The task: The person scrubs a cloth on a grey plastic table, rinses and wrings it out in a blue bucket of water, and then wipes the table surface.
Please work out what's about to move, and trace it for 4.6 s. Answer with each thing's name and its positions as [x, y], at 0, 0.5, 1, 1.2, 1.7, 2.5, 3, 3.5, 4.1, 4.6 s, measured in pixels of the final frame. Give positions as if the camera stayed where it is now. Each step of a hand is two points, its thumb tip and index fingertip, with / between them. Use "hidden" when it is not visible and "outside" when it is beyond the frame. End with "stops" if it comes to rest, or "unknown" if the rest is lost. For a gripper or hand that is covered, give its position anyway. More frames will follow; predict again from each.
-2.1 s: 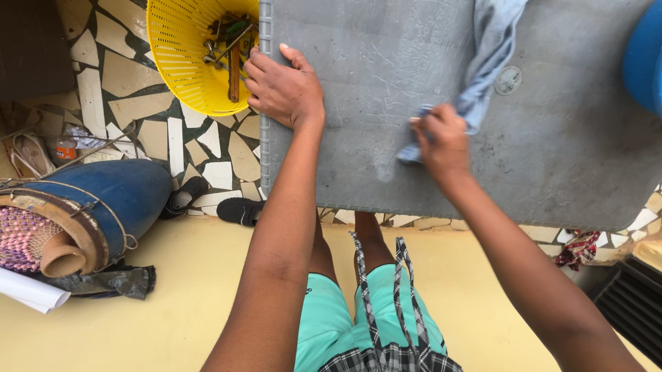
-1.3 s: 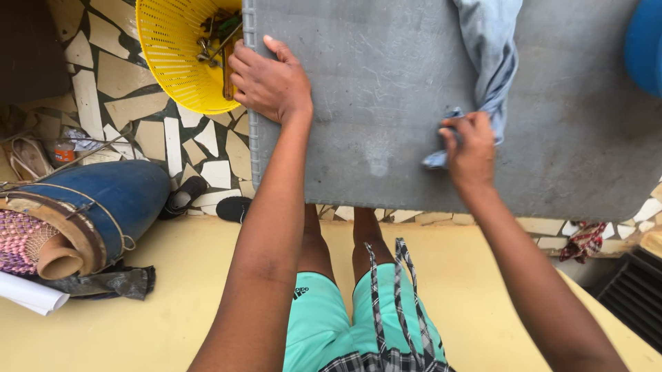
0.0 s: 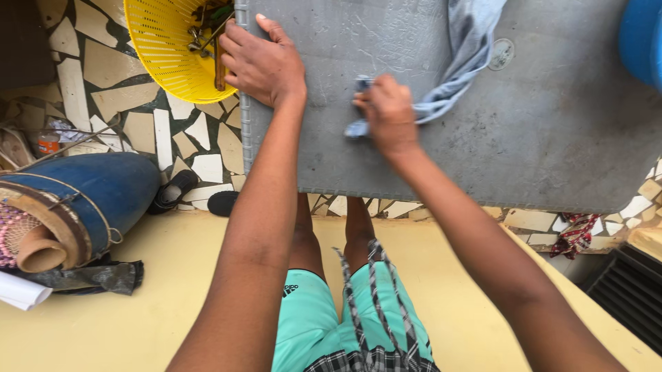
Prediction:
light blue denim cloth: [468, 60] [478, 58] [478, 53] [477, 54] [477, 56] [455, 57] [453, 54] [451, 54] [453, 65] [468, 67]
right hand: [360, 103]/[367, 98] [395, 121]/[414, 98] [410, 109]/[409, 98] [403, 113]/[402, 102] [401, 110]/[404, 97] [366, 96]/[370, 91] [353, 96]/[356, 89] [346, 97]/[350, 90] [364, 106]/[369, 98] [382, 100]/[385, 94]

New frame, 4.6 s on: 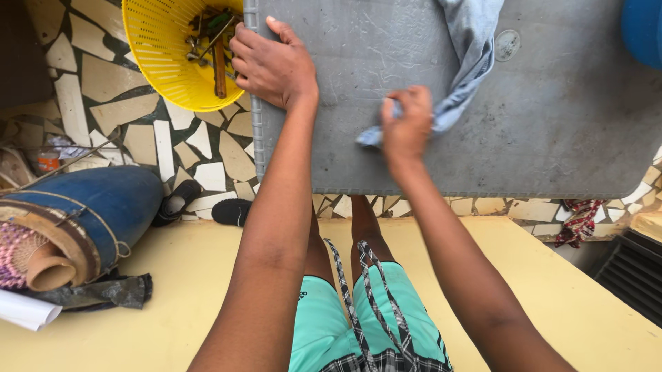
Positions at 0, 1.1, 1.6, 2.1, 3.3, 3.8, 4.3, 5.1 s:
light blue denim cloth: [474, 64] [485, 61] [510, 67] [515, 63] [525, 58] [553, 30] [563, 4] outside
right hand: [390, 101]/[392, 95] [412, 90]/[413, 86] [440, 110]/[445, 105] [450, 105]/[454, 101] [466, 58]/[472, 56] [453, 76]/[461, 70] unknown

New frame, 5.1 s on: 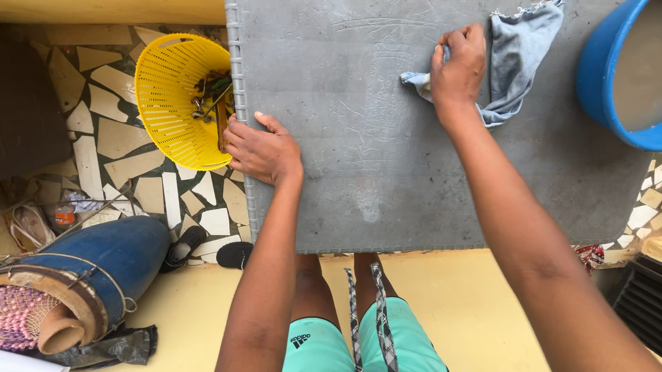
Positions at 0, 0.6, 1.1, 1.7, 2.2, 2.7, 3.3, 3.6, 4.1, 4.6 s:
light blue denim cloth: [512, 64] [525, 66] [491, 77] [481, 77] [483, 75] [481, 79] [457, 82] [484, 76] [465, 92] [443, 111]
right hand: [438, 50]/[442, 46] [457, 40]/[462, 36] [376, 41]/[379, 38] [368, 48]/[370, 45] [371, 40]/[374, 37] [387, 26]/[390, 23] [352, 26]/[356, 25] [383, 27]/[385, 24] [373, 43]/[376, 41] [344, 179]/[347, 174]

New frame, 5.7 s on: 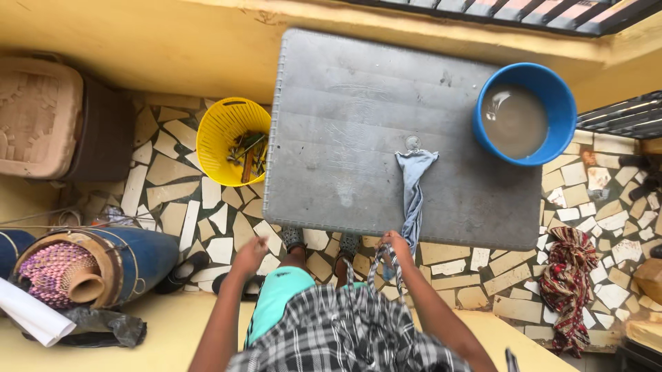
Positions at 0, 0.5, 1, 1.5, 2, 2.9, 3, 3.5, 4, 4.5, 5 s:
light blue denim cloth: [413, 194] [402, 194] [398, 228] [458, 302] [642, 369] outside outside outside outside outside outside
left hand: [267, 245]/[264, 235] [197, 268]/[204, 266] [232, 233]/[225, 219] [411, 299]/[422, 242] outside outside outside outside outside outside outside/[656, 85]
right hand: [375, 244]/[378, 238] [405, 199]/[417, 202] [432, 233]/[452, 225] [531, 330]/[565, 328] outside outside outside outside outside outside outside

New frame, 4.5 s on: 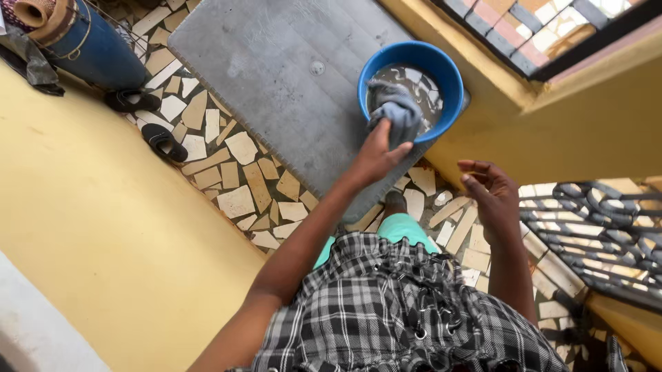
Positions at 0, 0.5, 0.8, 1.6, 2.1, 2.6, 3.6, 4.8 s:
light blue denim cloth: [395, 112] [437, 126] [451, 125] [446, 84] [445, 105] [443, 89] [443, 90] [423, 56]
left hand: [408, 146]/[392, 121] [446, 120]/[435, 122] [417, 154]/[413, 147] [423, 107]/[420, 94] [419, 139]/[409, 123] [463, 116]/[429, 72] [459, 100]/[446, 80] [439, 56]/[423, 48]
right hand: [461, 177]/[465, 160] [448, 110]/[447, 86] [444, 104]/[461, 80] [464, 74]/[456, 48] [454, 91]/[445, 65] [455, 80]/[444, 69] [461, 83]/[442, 43] [416, 3]/[405, 9]

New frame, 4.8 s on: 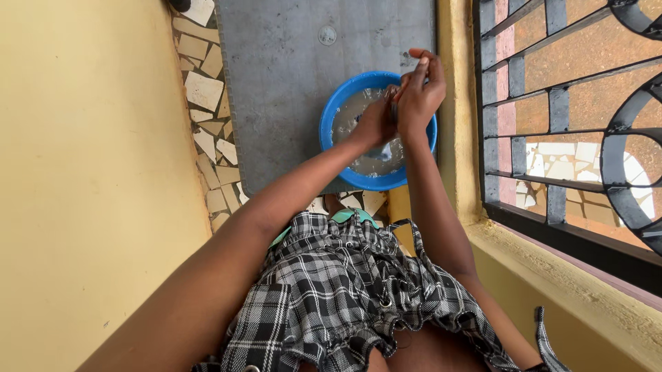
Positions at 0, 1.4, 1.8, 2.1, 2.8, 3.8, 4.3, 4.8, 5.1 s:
light blue denim cloth: [393, 112] [407, 126] [411, 128] [421, 110] [421, 140] [377, 134] [389, 118] [402, 96] [420, 104]
left hand: [406, 122]/[400, 102] [407, 133]/[402, 132] [404, 145]/[405, 112] [413, 149]/[420, 95] [431, 175]/[430, 167] [384, 137]/[380, 132] [392, 132]/[384, 124] [416, 120]/[405, 110] [427, 123]/[417, 101]
right hand: [422, 58]/[409, 54] [427, 77]/[429, 70] [440, 68]/[449, 69] [447, 99]/[462, 50] [435, 111]/[446, 76] [385, 81]/[384, 105] [413, 111]/[425, 98] [390, 135]/[422, 118] [405, 133]/[419, 120]

